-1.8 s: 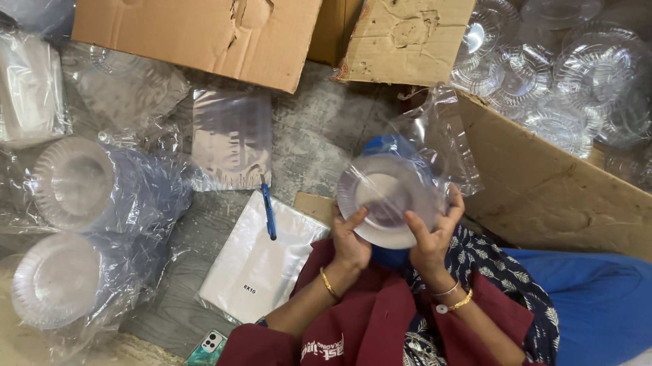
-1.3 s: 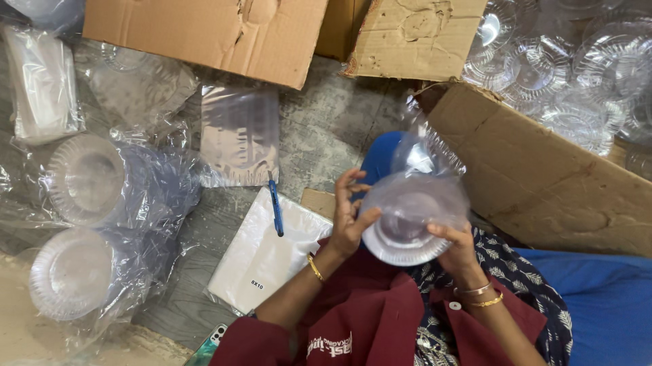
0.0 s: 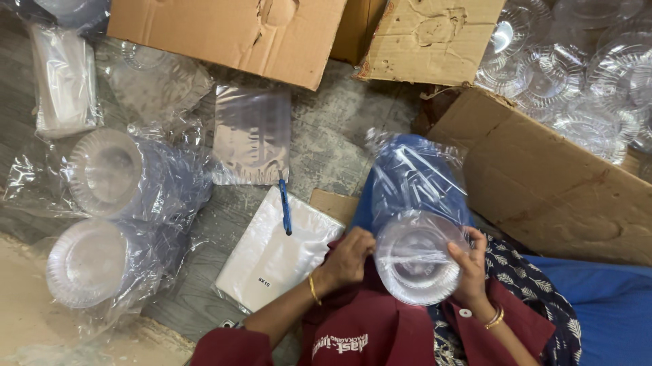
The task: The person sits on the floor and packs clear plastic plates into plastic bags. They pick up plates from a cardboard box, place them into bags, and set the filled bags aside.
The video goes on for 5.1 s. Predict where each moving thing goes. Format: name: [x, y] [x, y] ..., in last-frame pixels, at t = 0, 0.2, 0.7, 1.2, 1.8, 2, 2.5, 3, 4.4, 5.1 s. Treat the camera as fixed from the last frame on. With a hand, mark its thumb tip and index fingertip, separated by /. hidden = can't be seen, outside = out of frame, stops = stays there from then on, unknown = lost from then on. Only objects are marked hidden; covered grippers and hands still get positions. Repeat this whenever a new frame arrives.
bagged stack of clear plates: [419, 257] [419, 260] [422, 253] [439, 220] [447, 264] [453, 269] [438, 254] [432, 257] [425, 283] [138, 163]
left hand: [368, 249]/[373, 245] [367, 273]/[373, 271] [376, 269]/[375, 266] [379, 234]/[378, 240] [420, 323]/[423, 237] [427, 293]/[449, 235] [414, 283]/[432, 225] [419, 270]/[426, 260] [398, 301]/[435, 243] [143, 208]/[120, 188]
right hand: [454, 247]/[464, 230] [457, 251]/[464, 238] [471, 249]/[469, 241] [541, 263]/[539, 261] [525, 294]/[514, 293] [499, 299]/[493, 291] [431, 291]/[443, 227] [424, 284]/[446, 239] [442, 292]/[444, 285] [506, 272]/[523, 275]

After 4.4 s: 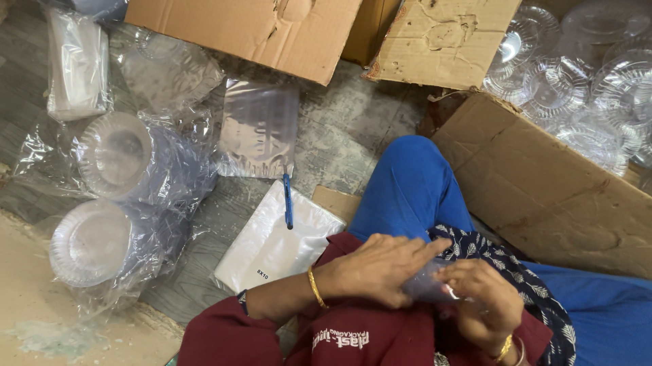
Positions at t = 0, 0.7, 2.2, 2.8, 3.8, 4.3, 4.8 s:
bagged stack of clear plates: [433, 282] [147, 161] [118, 156] stops
left hand: [406, 299]/[444, 240] [154, 203]/[132, 183] [122, 232]/[126, 225] [423, 208]/[437, 204] [440, 217]/[452, 209] [439, 217]/[451, 207] [434, 211]/[449, 199]
right hand: [452, 290]/[454, 283] [517, 270]/[535, 272] [512, 267]/[529, 268] [517, 305]/[546, 307] [516, 227]/[540, 225] [591, 91]/[613, 85] [577, 114]/[634, 90]

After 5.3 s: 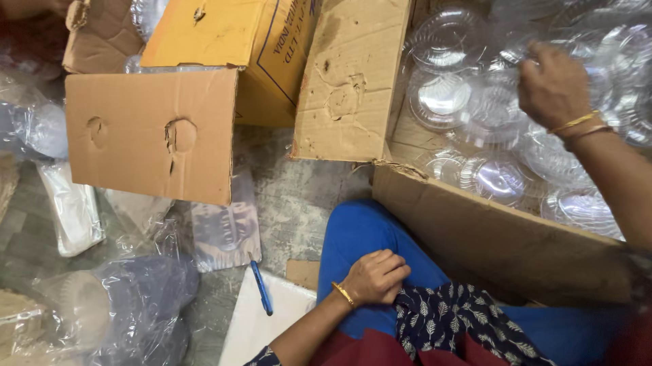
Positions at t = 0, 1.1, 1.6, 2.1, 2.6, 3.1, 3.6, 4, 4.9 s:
large clear fluted plate: [591, 76] outside [639, 151] outside stops
large clear fluted plate: hidden hidden [516, 63] [483, 56] [454, 56] [453, 106] [423, 152] [415, 162] [428, 176]
left hand: [396, 280]/[406, 270] [607, 117]/[616, 92] [602, 50]/[600, 58] [546, 105]/[553, 98] [501, 108]/[496, 108] [440, 117]/[437, 117] [396, 168]/[387, 156] [401, 174]/[397, 173] [396, 183]/[390, 182]
right hand: [530, 73]/[534, 69] outside outside outside [504, 196]/[514, 212] [543, 200]/[539, 216] [487, 237]/[493, 247] [598, 183]/[613, 178] unknown

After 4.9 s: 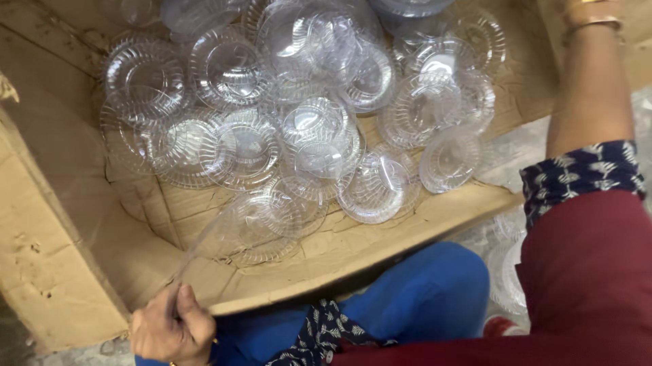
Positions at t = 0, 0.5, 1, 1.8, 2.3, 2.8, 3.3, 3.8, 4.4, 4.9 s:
large clear fluted plate: [224, 234] [218, 251] [218, 242] outside outside outside outside [583, 264] outside outside
stack of clear plastic plates: [411, 5] hidden hidden outside outside outside outside outside [285, 364] [279, 365]
left hand: [182, 285]/[176, 286] [187, 293]/[177, 292] [188, 276]/[183, 276] outside/[201, 355] outside outside outside outside/[239, 352] [284, 342]/[251, 324] outside/[230, 347]

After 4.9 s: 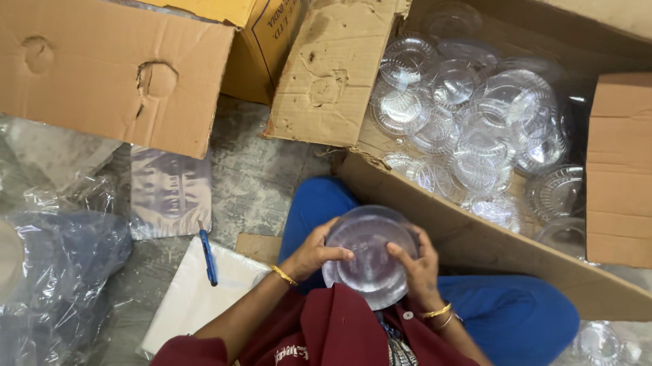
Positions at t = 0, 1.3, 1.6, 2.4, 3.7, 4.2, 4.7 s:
stack of clear plastic plates: [370, 256] [338, 222] [341, 217] [333, 231] [325, 231] [318, 225] [319, 230]
thin stack of clear plates: [469, 53] [471, 40] [399, 186] [380, 235] [324, 218] hidden hidden
left hand: [353, 253]/[355, 217] [317, 219]/[328, 203] [319, 211]/[328, 198] [299, 224]/[311, 213] [304, 243]/[296, 205] [308, 240]/[287, 206] [306, 242]/[288, 209]
right hand: [391, 246]/[399, 226] [471, 71]/[484, 61] [436, 215]/[441, 185] [414, 247]/[422, 241] [342, 244]/[376, 206] [333, 243]/[356, 201] [331, 240]/[348, 207]

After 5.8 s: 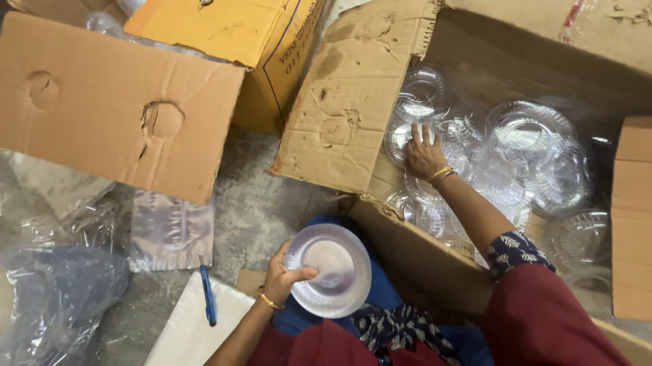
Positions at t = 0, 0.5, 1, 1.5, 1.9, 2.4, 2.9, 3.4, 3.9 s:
small clear fluted plate: [411, 142] [415, 132] [458, 108] [422, 245] [362, 333] outside [401, 344] [339, 330] [350, 317]
clear plate with ribbed rim: hidden hidden [458, 110] [424, 231] [366, 306] [339, 313] [339, 313] [339, 313] hidden
left hand: [314, 271]/[308, 243] [315, 272]/[310, 245] [315, 270]/[311, 242] [313, 274]/[307, 243] [313, 274]/[306, 245] [311, 274]/[304, 247] [310, 276]/[303, 250] [311, 278]/[299, 253] [310, 271]/[296, 252]
right hand: [406, 157]/[406, 141] [402, 149]/[410, 131] [475, 109]/[483, 110] [466, 217]/[454, 212] [402, 321]/[393, 297] outside [431, 315]/[427, 307] [367, 312]/[371, 301] [377, 307]/[382, 288]

